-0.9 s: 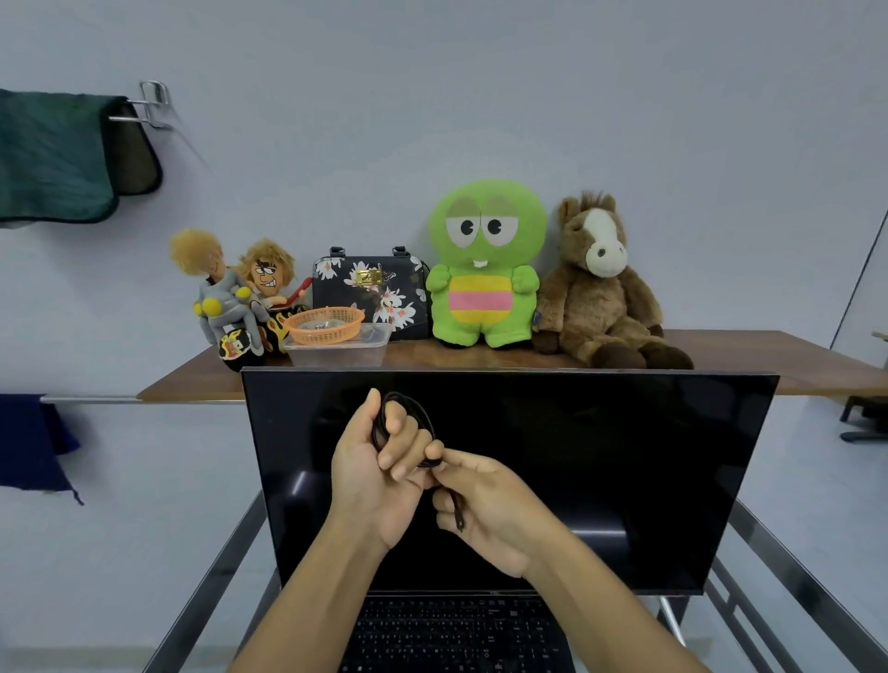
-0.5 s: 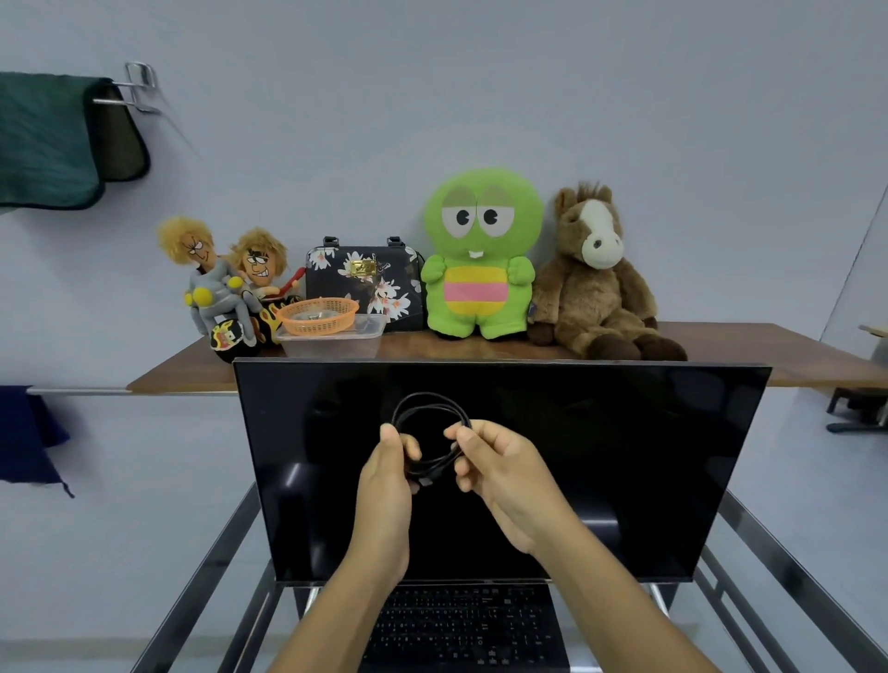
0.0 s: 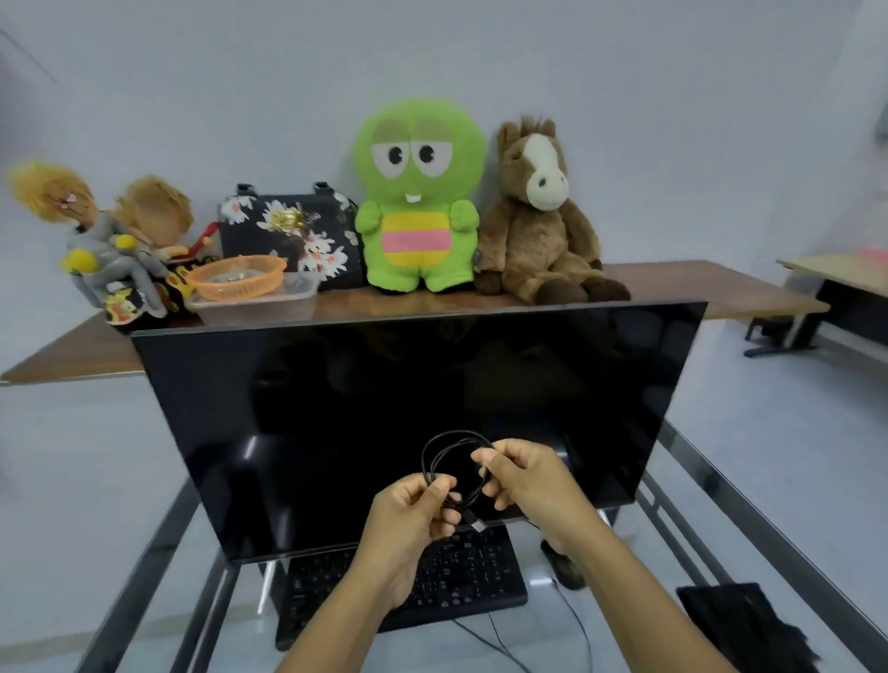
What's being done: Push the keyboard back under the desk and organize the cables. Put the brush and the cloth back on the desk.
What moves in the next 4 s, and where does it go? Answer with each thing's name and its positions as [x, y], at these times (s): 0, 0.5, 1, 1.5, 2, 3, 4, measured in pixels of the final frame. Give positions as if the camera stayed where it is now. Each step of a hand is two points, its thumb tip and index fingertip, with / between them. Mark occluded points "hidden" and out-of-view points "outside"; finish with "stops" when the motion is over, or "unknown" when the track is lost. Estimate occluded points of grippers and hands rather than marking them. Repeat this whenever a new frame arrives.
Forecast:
coiled black cable: [458, 472] [584, 573] [590, 622] [585, 621] [585, 624] [585, 623] hidden
yellow brush with orange bristles: hidden [688, 624] [688, 624] [688, 624] [688, 624] [693, 624] [786, 523]
black cloth: [745, 631] [745, 631] [745, 631] [745, 631] [745, 631] [748, 642] [862, 534]
left hand: [446, 481]/[458, 486] [569, 572]/[565, 580] [575, 621]/[569, 627] [569, 614]/[555, 613] [576, 599]/[552, 598] [683, 606]/[665, 622] [778, 507]/[775, 526]
right hand: [482, 451]/[476, 470] [611, 575]/[607, 581] [610, 619]/[611, 636] [624, 623]/[614, 625] [619, 611]/[612, 615] [760, 608]/[759, 602] [837, 484]/[844, 494]

